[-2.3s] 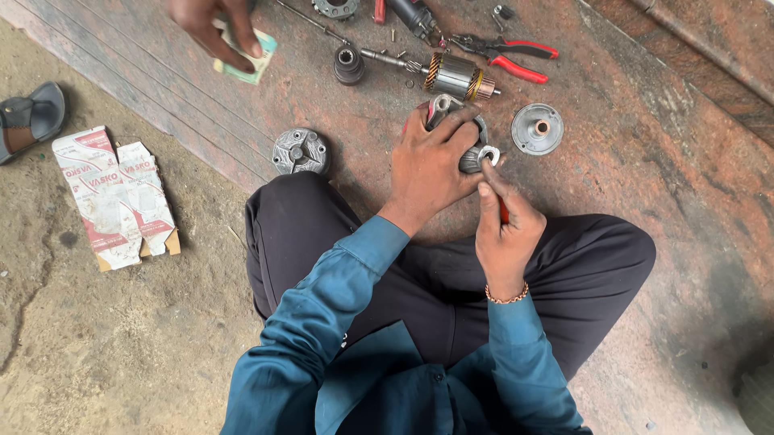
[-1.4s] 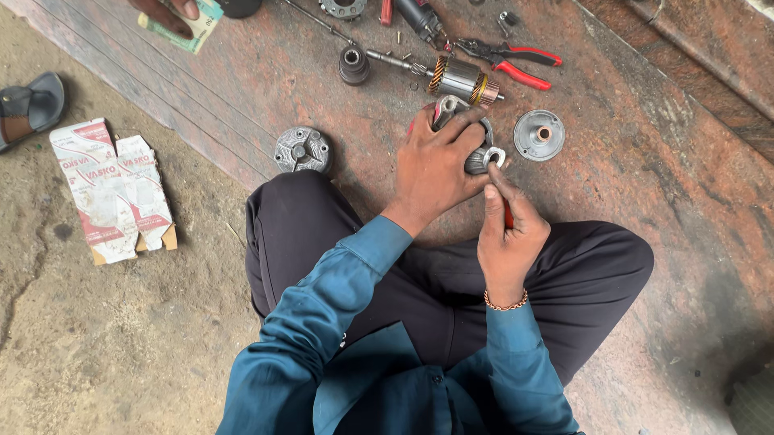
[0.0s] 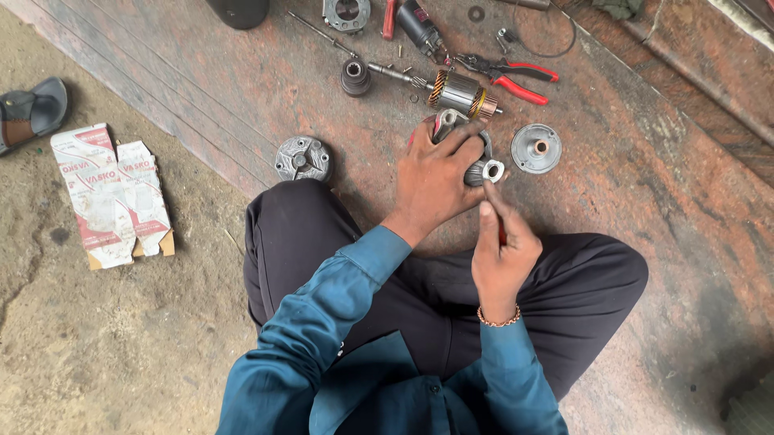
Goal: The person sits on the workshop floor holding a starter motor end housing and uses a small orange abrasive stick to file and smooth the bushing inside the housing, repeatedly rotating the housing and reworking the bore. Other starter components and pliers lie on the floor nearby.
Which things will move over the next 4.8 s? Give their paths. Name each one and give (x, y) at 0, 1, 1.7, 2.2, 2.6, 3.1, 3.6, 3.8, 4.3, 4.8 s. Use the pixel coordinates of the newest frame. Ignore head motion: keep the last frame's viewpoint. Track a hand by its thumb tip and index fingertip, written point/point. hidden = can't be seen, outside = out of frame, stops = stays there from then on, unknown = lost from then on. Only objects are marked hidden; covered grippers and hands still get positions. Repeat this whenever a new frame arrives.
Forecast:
small orange abrasive stick: (499, 220) (505, 218) (508, 213) (509, 222) (511, 206) (510, 211) (513, 213) (513, 215) (507, 215) (495, 219)

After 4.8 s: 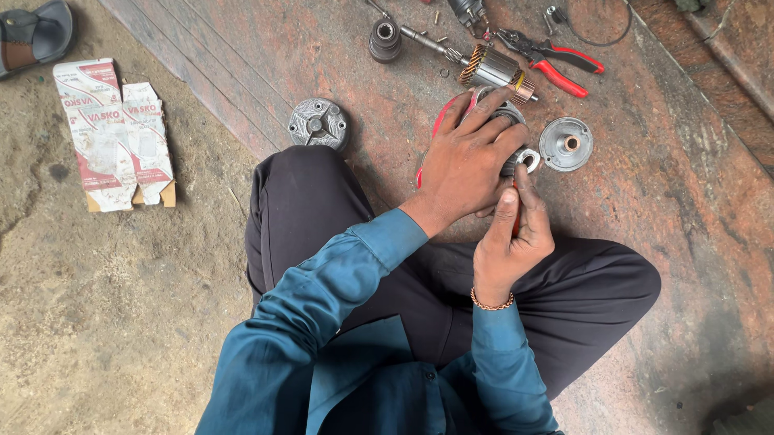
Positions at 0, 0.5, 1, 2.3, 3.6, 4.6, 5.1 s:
small orange abrasive stick: (518, 215) (522, 215) (527, 207) (524, 212) (526, 192) (523, 213) (522, 214)
right hand: (510, 191)/(522, 167) (512, 191)/(525, 167) (519, 185)/(533, 154) (514, 190)/(527, 162) (520, 189)/(537, 158) (516, 187)/(525, 161) (518, 186)/(528, 158)

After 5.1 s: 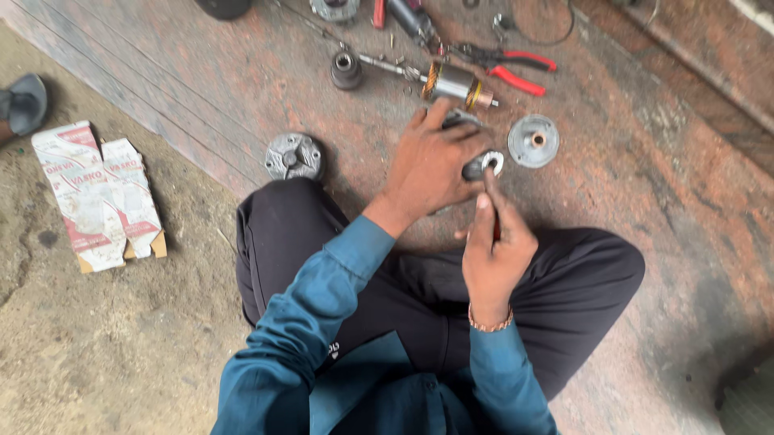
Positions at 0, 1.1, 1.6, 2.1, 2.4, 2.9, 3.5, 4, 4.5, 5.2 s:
small orange abrasive stick: (495, 217) (504, 208) (505, 212) (490, 218) (506, 212) (512, 204) (508, 209) (509, 208) (517, 205) (520, 204)
right hand: (487, 192)/(491, 165) (491, 188)/(497, 162) (491, 189)/(497, 165) (477, 192)/(481, 167) (495, 188)/(499, 162) (499, 182)/(503, 152) (497, 184)/(501, 158) (493, 183)/(499, 155) (500, 183)/(500, 158) (504, 181)/(503, 156)

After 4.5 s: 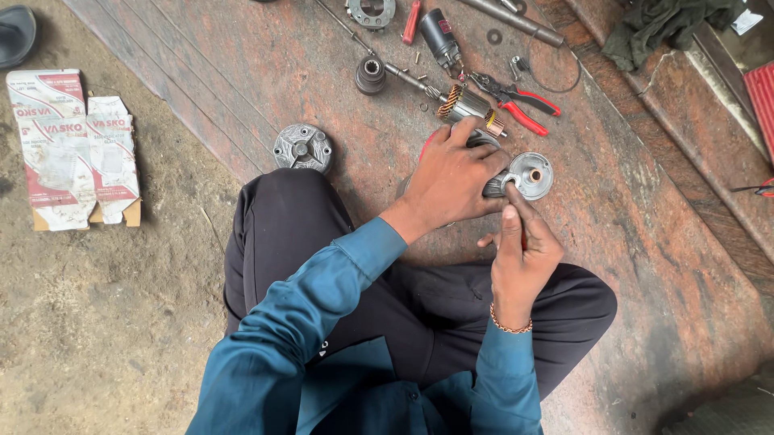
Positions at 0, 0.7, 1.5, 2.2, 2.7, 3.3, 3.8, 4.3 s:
small orange abrasive stick: (521, 232) (523, 231) (522, 230) (521, 230) (522, 228) (515, 246) (520, 239) (519, 231)
right hand: (508, 209)/(511, 186) (512, 208)/(514, 185) (508, 206)/(514, 183) (509, 210)/(513, 185) (508, 207)/(514, 182) (505, 224)/(507, 201) (507, 222)/(509, 208) (509, 212)/(508, 196)

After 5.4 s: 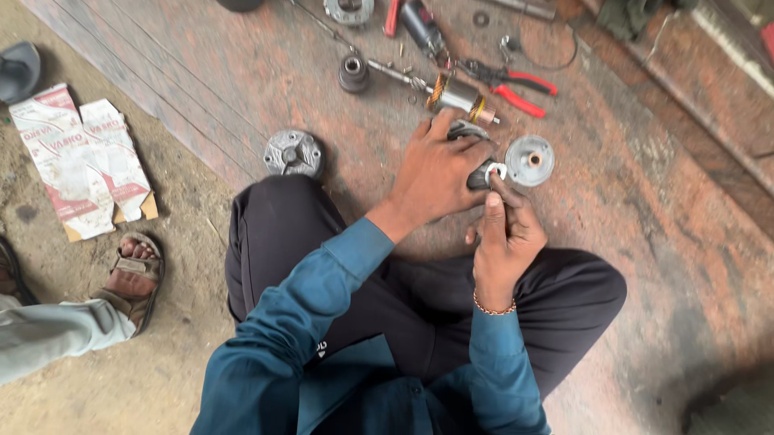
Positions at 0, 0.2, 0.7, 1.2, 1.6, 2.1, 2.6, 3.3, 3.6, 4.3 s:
metal starter motor end housing: (473, 158) (472, 158) (468, 161) (460, 169) (460, 153) (461, 168) stops
small orange abrasive stick: (504, 217) (519, 192) (546, 144) (521, 135) (523, 136) (529, 132) (530, 134) (523, 130) (539, 156) (501, 214)
left hand: (492, 192)/(490, 149) (489, 195)/(487, 150) (499, 189)/(508, 129) (499, 190)/(505, 151) (505, 185)/(509, 155) (509, 150)/(493, 153) (496, 141)/(510, 127) (488, 149)/(499, 136) (457, 124)/(464, 106) (487, 214)/(499, 158)
right hand: (493, 198)/(494, 180) (505, 193)/(502, 176) (551, 142)/(545, 131) (523, 142)/(517, 131) (524, 142)/(520, 131) (530, 137)/(526, 124) (531, 139)/(527, 126) (519, 133)/(520, 119) (535, 166)/(535, 151) (493, 209)/(502, 189)

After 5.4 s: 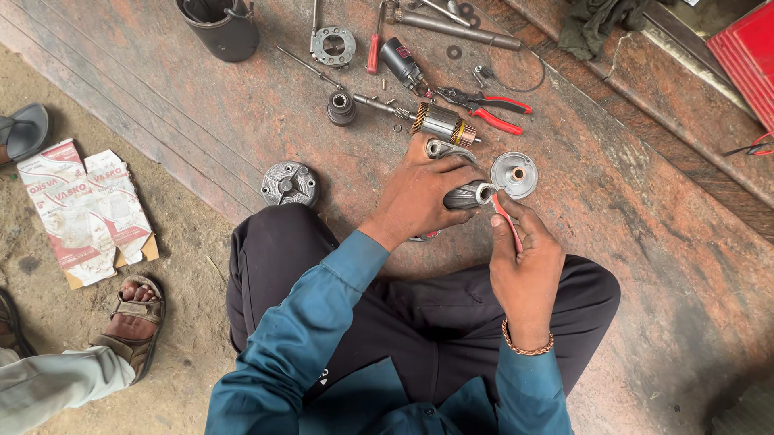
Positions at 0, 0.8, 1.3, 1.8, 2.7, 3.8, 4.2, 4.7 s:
small orange abrasive stick: (507, 221) (511, 203) (498, 215) (496, 194) (471, 191) (485, 186) (478, 186) (484, 189)
left hand: (465, 215)/(483, 176) (472, 212)/(477, 174) (486, 207)/(487, 174) (481, 205)/(483, 178) stops
right hand: (497, 222)/(500, 198) (511, 218)/(517, 195) (491, 211)/(498, 218) (497, 199)/(503, 192) (505, 184)/(489, 180) (518, 192)/(499, 179) (522, 189)/(497, 177) (516, 209)/(503, 193)

